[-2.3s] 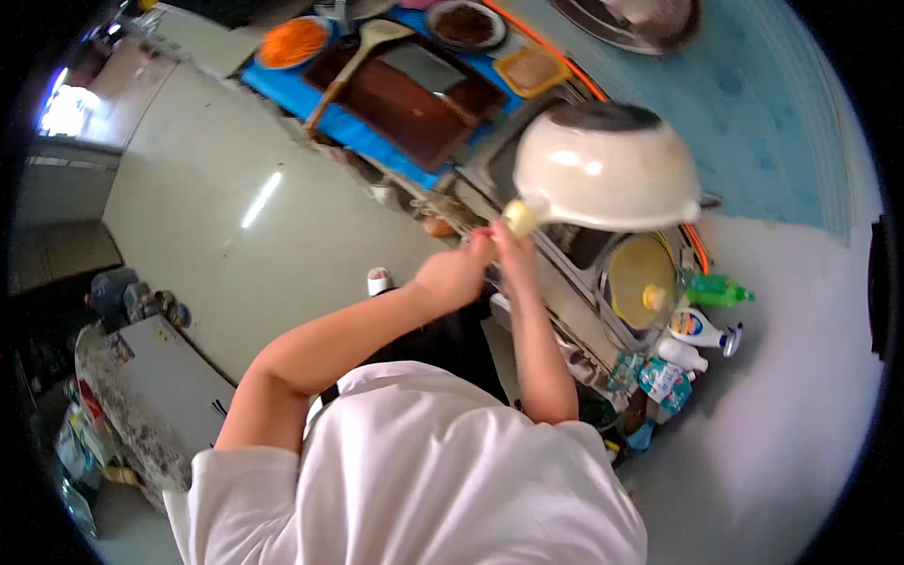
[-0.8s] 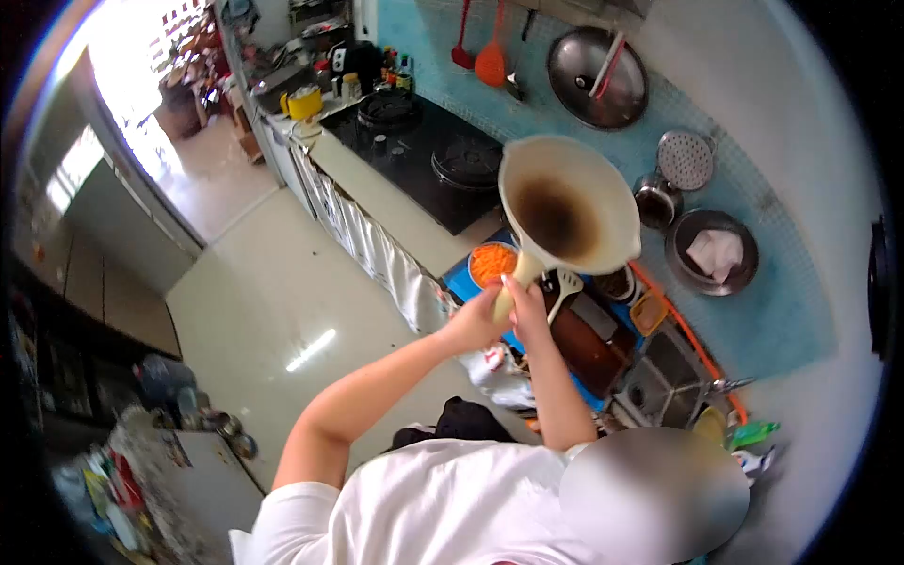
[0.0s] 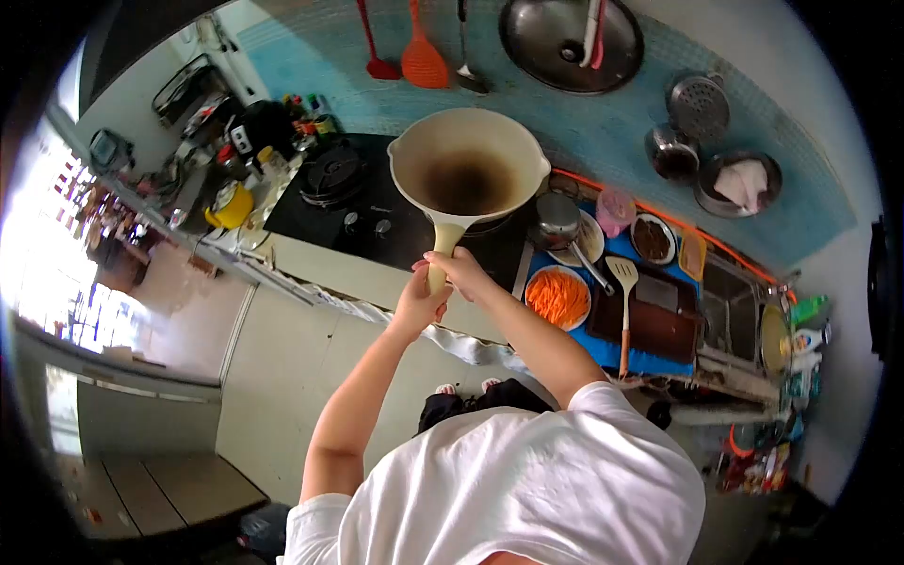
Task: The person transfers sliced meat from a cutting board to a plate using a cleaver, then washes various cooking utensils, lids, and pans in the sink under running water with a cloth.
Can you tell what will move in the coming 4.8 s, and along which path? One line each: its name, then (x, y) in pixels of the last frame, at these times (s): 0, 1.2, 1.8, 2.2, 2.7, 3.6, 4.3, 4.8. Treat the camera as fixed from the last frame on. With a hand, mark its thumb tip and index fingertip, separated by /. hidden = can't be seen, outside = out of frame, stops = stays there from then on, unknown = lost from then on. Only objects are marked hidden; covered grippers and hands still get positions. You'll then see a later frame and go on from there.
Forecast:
cream wok with long handle: (468, 169) (477, 166) (467, 162) (459, 162) (462, 166) (485, 175) stops
cream slotted spatula with wooden handle: (626, 304) (630, 306) (499, 184) (473, 182) (486, 201) hidden hidden hidden
left hand: (453, 289)/(446, 269) (419, 247)/(439, 251) (421, 250)/(431, 250) (434, 254)/(440, 259) (408, 263)/(441, 276) (769, 360)/(769, 359) (753, 342)/(759, 326) (739, 350)/(738, 338)
right hand: (429, 254)/(426, 260) (622, 352)/(628, 360) (522, 226)/(540, 239) (491, 212)/(512, 228) (614, 332)/(612, 332) (663, 536)/(664, 539) (668, 543)/(670, 546) (760, 473)/(758, 476)

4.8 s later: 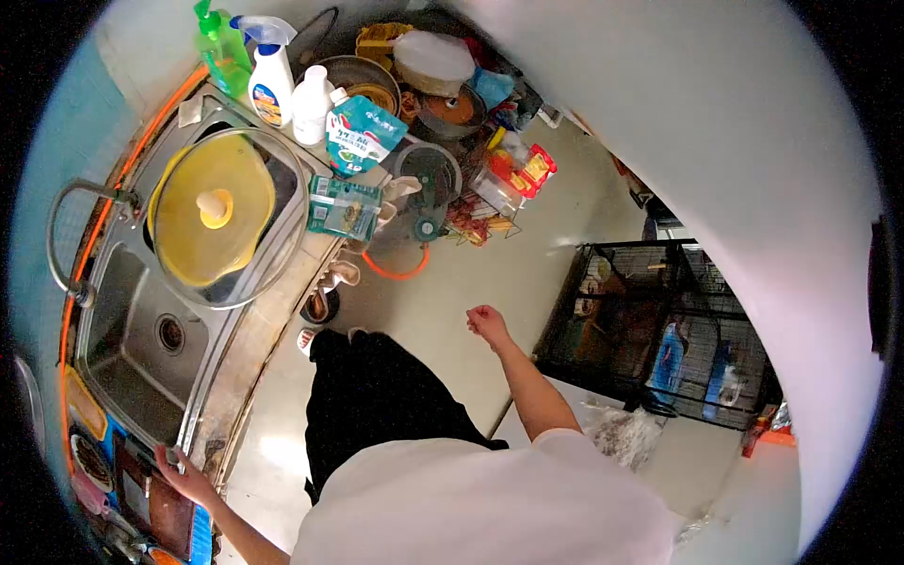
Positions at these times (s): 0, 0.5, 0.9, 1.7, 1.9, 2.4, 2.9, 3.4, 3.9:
dark steel frying pan: (346, 82) (346, 82) (338, 94) (346, 81) (353, 64) (428, 89) (487, 276) (318, 435) (194, 505)
small gold pot with lid: (373, 100) (373, 100) (362, 105) (362, 90) (373, 75) (463, 115) (513, 299) (376, 391) (215, 468)
left hand: (175, 450)/(157, 446) (198, 445)/(187, 441) (226, 425)/(218, 434) (245, 465)/(234, 463) (240, 461)/(228, 459) (231, 425)/(223, 419) (417, 368)/(414, 361) (424, 466)/(412, 441) (320, 504)/(316, 475)
right hand: (468, 310)/(470, 313) (436, 145)/(438, 150) (398, 119)/(413, 128) (405, 119)/(420, 122) (419, 109)/(433, 111) (495, 183)/(510, 188) (528, 371)/(535, 382) (466, 423)/(483, 414) (298, 485)/(317, 472)

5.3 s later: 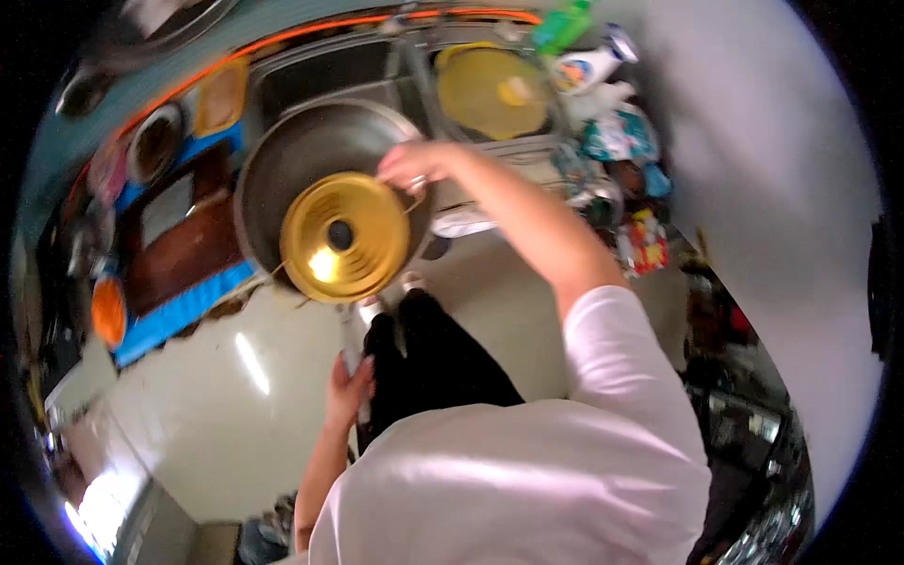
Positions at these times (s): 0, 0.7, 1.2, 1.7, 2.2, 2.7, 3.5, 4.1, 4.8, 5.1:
dark steel frying pan: (332, 195) (352, 197) (311, 207) (248, 243) (268, 245) (256, 264) (346, 156) (336, 87) (344, 102) (332, 105)
small gold pot with lid: (345, 237) (597, 242) (639, 216) (609, 204) (582, 129) hidden hidden hidden hidden hidden
left hand: (371, 358)/(365, 359) (366, 356)/(365, 349) (338, 333)/(334, 355) (286, 370)/(278, 370) (313, 339)/(300, 346) (306, 387)/(305, 394) (343, 295)/(328, 301) (300, 158)/(292, 159) (308, 167)/(299, 168) (308, 180)/(305, 189)
right hand: (384, 183)/(382, 189) (631, 292)/(623, 279) (640, 250)/(640, 245) (629, 228)/(626, 223) (592, 151)/(587, 149) (591, 140)/(586, 140) (647, 232)/(644, 230) (491, 81)/(492, 73) (471, 51)/(474, 39) (416, 27)/(434, 17)

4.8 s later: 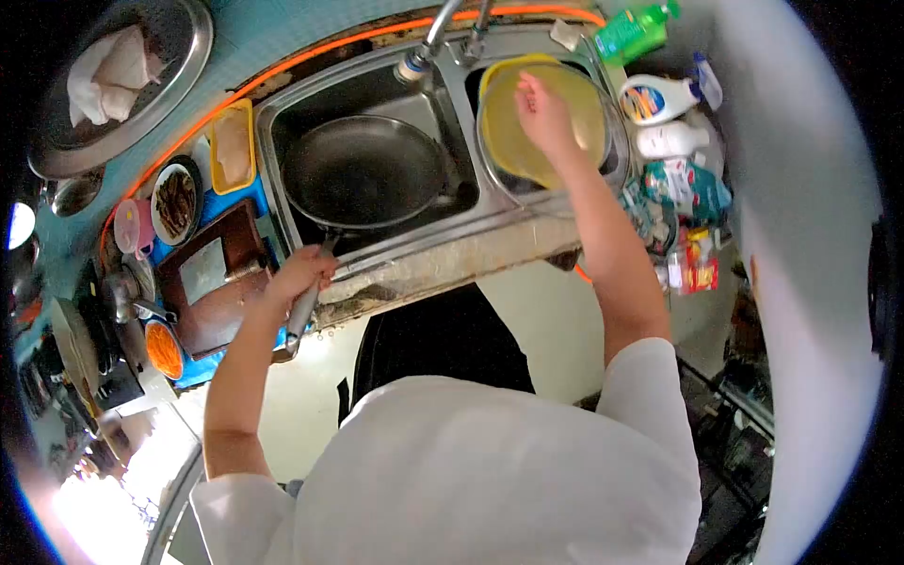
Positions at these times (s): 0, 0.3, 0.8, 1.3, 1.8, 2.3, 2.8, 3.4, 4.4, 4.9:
dark steel frying pan: (364, 172) (352, 170) (333, 153) (323, 155) (333, 175) (342, 166) stops
small beige dishcloth: hidden hidden hidden (440, 194) (393, 162) (379, 132) (387, 152) (363, 167) (339, 220) (315, 177)
left hand: (335, 260)/(326, 262) (338, 269)/(336, 277) (319, 233)/(317, 242) (308, 231)/(307, 237) (319, 294)/(327, 295) (313, 298)/(323, 306) (309, 294)/(316, 303) stops
right hand: (515, 93)/(519, 73) (444, 51)/(466, 31) (451, 188)/(455, 188) (449, 201)/(446, 190) (396, 150)/(393, 143) (370, 151)/(370, 136) (388, 168)/(383, 157) (365, 176)/(366, 167) (336, 224)/(332, 218) (314, 166)/(316, 166)

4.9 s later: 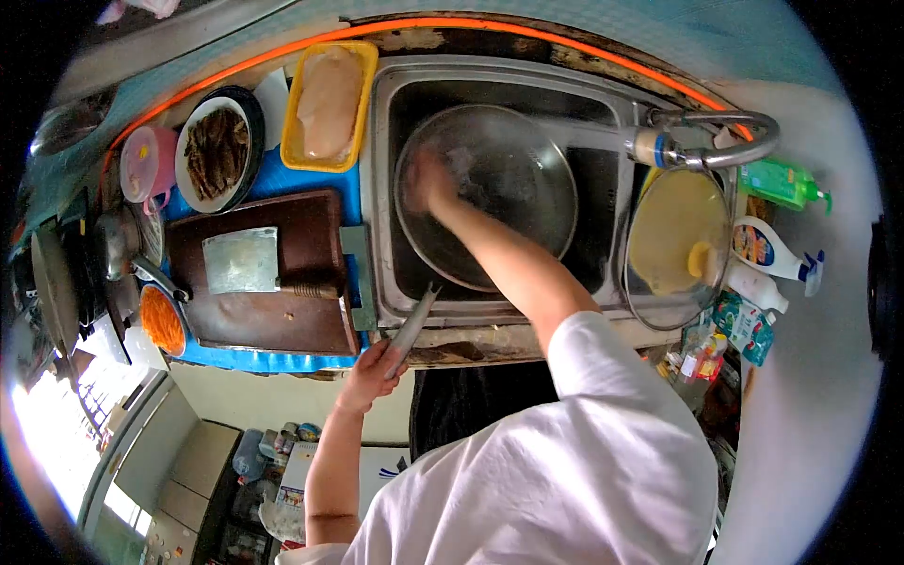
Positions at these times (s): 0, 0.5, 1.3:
small beige dishcloth: (417, 177) (516, 168) (531, 164)
right hand: (421, 163)/(421, 162) (511, 190)/(508, 172) (550, 177)/(539, 165)

